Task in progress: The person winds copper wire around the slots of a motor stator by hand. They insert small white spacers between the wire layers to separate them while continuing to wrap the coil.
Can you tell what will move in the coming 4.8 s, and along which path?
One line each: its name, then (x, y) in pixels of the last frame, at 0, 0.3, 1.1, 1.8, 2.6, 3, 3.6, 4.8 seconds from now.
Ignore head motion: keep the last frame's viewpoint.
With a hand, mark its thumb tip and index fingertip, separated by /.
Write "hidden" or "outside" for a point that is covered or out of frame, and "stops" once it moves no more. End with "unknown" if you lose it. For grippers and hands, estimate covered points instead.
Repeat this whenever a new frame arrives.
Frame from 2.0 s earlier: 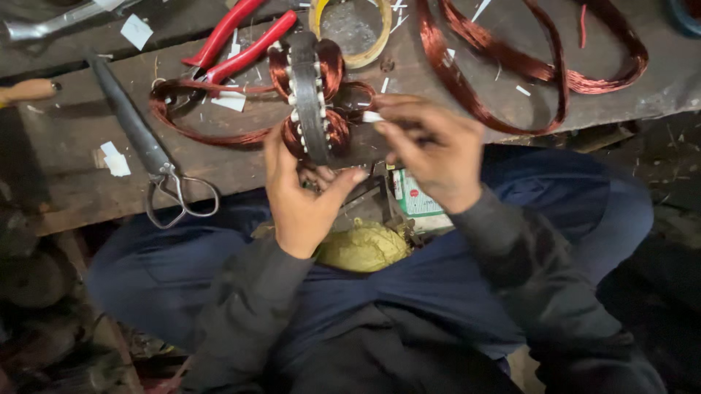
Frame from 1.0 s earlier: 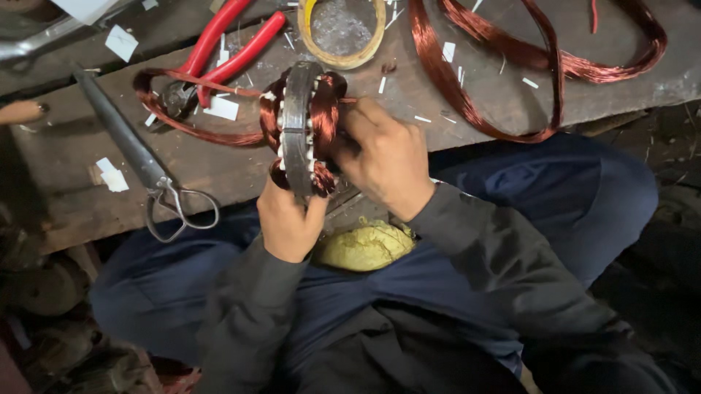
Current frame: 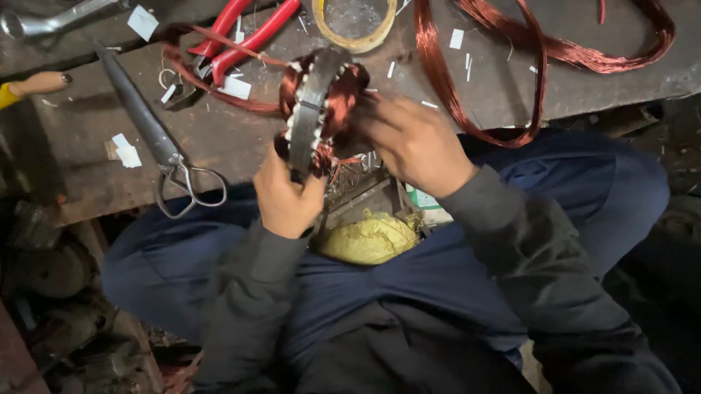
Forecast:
motor stator with copper windings: (317, 112) (322, 119) (317, 108) (314, 105) (324, 98) (320, 107) (329, 121) (323, 110)
copper wire coil being wound: (214, 71) (219, 71) (215, 68) (215, 133) (221, 141) (218, 147) (194, 118) (192, 121)
left hand: (320, 161)/(301, 135) (324, 166)/(305, 142) (317, 161)/(303, 134) (297, 170)/(295, 130) (232, 190)/(208, 182) (227, 197)/(202, 176) (337, 115)/(333, 52) (284, 90)/(324, 24)
right hand: (380, 144)/(358, 117) (358, 139)/(359, 124) (380, 152)/(352, 123) (320, 168)/(335, 120) (334, 162)/(338, 126) (335, 169)/(337, 129) (399, 131)/(384, 107) (366, 100)/(360, 92)

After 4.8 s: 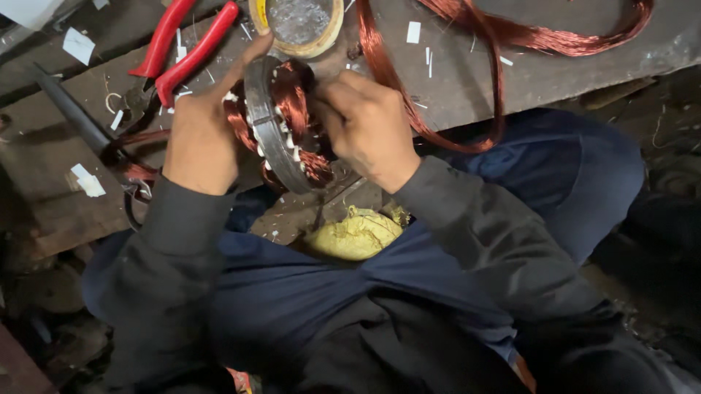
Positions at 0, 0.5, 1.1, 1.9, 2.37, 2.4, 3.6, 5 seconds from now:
motor stator with copper windings: (278, 124) (278, 136) (280, 134) (277, 112) (295, 108) (294, 106) (290, 91) (249, 100)
copper wire coil being wound: (137, 153) (141, 149) (139, 151) (161, 136) (133, 150) (131, 151) (230, 111) hidden
left hand: (235, 107)/(265, 34) (280, 140)/(272, 58) (279, 137)/(271, 57) (261, 157)/(249, 126) (237, 159)/(249, 125) (228, 162)/(239, 127) (244, 106)/(248, 87) (253, 97)/(242, 62)
right hand: (324, 107)/(317, 99) (321, 119)/(326, 110) (322, 112)/(326, 94) (321, 133)/(308, 120) (324, 117)/(303, 103) (328, 113)/(301, 99) (305, 85)/(305, 70) (303, 98)/(294, 79)

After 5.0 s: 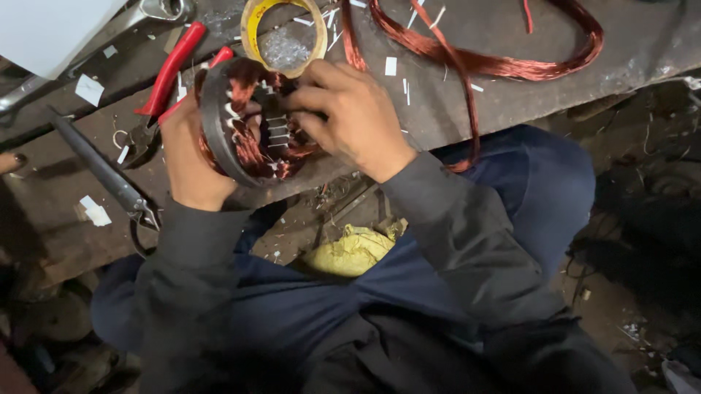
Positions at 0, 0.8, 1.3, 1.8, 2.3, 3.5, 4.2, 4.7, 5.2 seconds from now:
motor stator with copper windings: (250, 123) (233, 119) (239, 120) (250, 145) (249, 159) (239, 154) (243, 146) (248, 159) (253, 154)
copper wire coil being wound: hidden hidden hidden hidden (197, 128) (176, 140) (173, 146) (177, 134) (176, 137)
left hand: (254, 120)/(243, 89) (233, 122)/(217, 87) (240, 115)/(214, 67) (260, 124)/(204, 57) (232, 154)/(199, 146) (263, 173)/(250, 150) (253, 173)/(243, 155) stops
right hand: (300, 119)/(291, 102) (280, 119)/(280, 106) (284, 122)/(285, 105) (293, 118)/(300, 113) (308, 171)/(296, 135) (285, 155)/(282, 137) (302, 152)/(293, 133) (295, 163)/(294, 144) (299, 157)/(296, 133)

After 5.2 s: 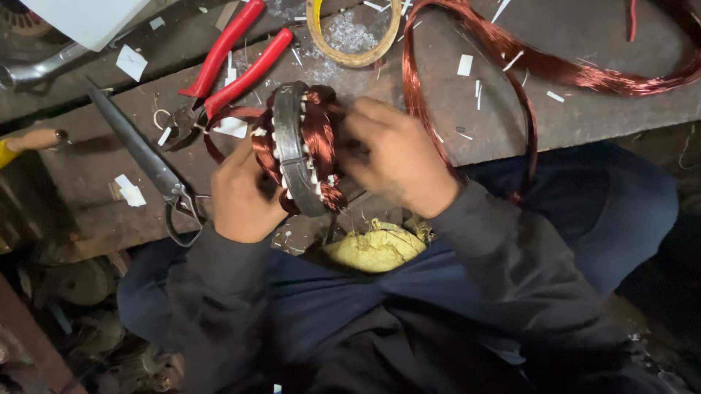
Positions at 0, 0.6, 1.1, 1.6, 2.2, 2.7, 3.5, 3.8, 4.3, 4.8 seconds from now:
motor stator with copper windings: (298, 149) (296, 153) (319, 129) (321, 124) (285, 127) (295, 122) (307, 147) (303, 153) (304, 150) (296, 131)
copper wire coil being wound: (221, 126) (214, 135) (216, 131) (229, 169) (243, 157) (255, 130) hidden hidden hidden hidden
left hand: (301, 172)/(289, 144) (285, 185)/(282, 171) (239, 179)/(245, 169) (181, 186)/(172, 125) (305, 151)/(165, 86) (283, 130)/(263, 105) (309, 142)/(288, 122) (302, 149)/(287, 130) (299, 148)/(284, 134) (291, 142)/(284, 121)
right hand: (348, 157)/(349, 132) (361, 164)/(350, 153) (368, 159)/(379, 151) (368, 145)/(372, 136) (315, 132)/(305, 125) (334, 118)/(346, 107) (341, 137)/(346, 110) (340, 149)/(337, 116) (348, 150)/(350, 138) (346, 136)/(351, 120)

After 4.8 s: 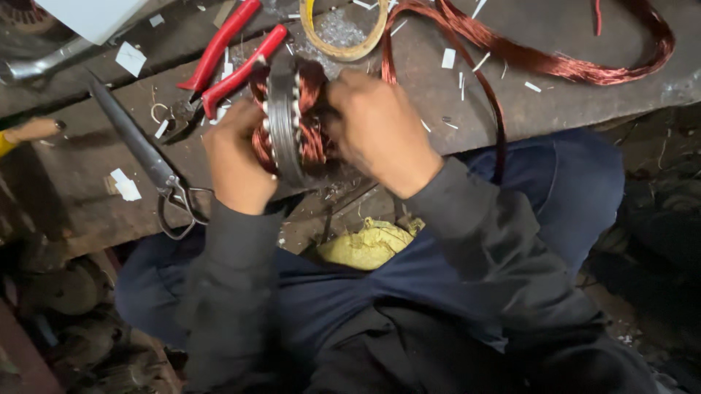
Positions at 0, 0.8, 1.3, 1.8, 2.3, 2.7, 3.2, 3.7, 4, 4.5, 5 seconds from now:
motor stator with copper windings: (289, 118) (285, 112) (287, 105) (275, 112) (289, 117) (288, 106) (287, 122) (284, 133) (286, 139) (283, 140) (311, 121)
left hand: (284, 129)/(278, 110) (289, 121)/(277, 91) (276, 113)/(272, 96) (277, 124)/(263, 88) (271, 117)/(268, 93) (275, 116)/(270, 93) (270, 109)/(265, 89) (280, 124)/(270, 97) (273, 114)/(263, 84) (280, 135)/(262, 81) (305, 105)/(244, 46)
right hand: (337, 123)/(342, 108) (326, 106)/(321, 87) (341, 111)/(326, 92) (316, 115)/(313, 98) (341, 107)/(331, 86) (325, 109)/(328, 94) (324, 120)/(322, 93) (322, 127)/(320, 112) (319, 121)/(325, 112) (320, 115)/(327, 109) (404, 101)/(415, 87)

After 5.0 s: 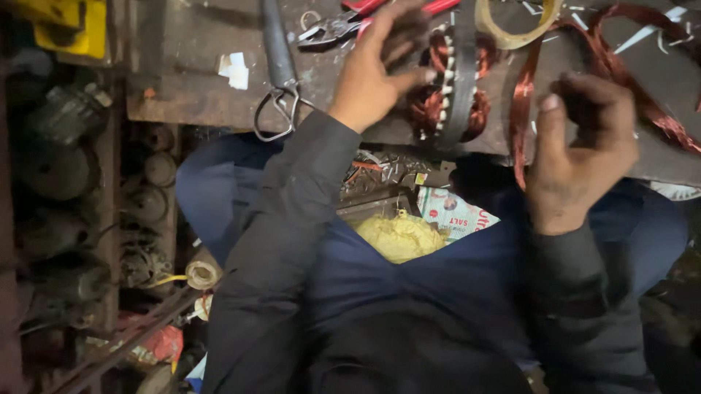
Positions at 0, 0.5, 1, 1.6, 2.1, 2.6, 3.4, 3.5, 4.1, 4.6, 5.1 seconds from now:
small white paper spacer: hidden hidden hidden hidden (259, 48) (237, 29) (511, 214) (513, 211) (476, 84) (470, 87) hidden
left hand: (430, 76)/(414, 0) (253, 76)/(236, 67) (240, 68)/(228, 53) (260, 64)/(250, 53) (256, 48)/(257, 35) (226, 24)/(225, 11) (490, 213)/(510, 199) (496, 216)/(513, 200) (462, 104)/(431, 24) (477, 70)/(462, 12) (475, 75)/(458, 12)
right hand: (552, 97)/(569, 89) (578, 88)/(588, 84) (583, 92)/(594, 82) (582, 89)/(596, 77) (578, 94)/(590, 81) (590, 102)/(603, 89) (502, 212)/(531, 194) (504, 212)/(533, 193) (487, 91)/(494, 77) (472, 102)/(480, 98) (465, 98)/(476, 88)

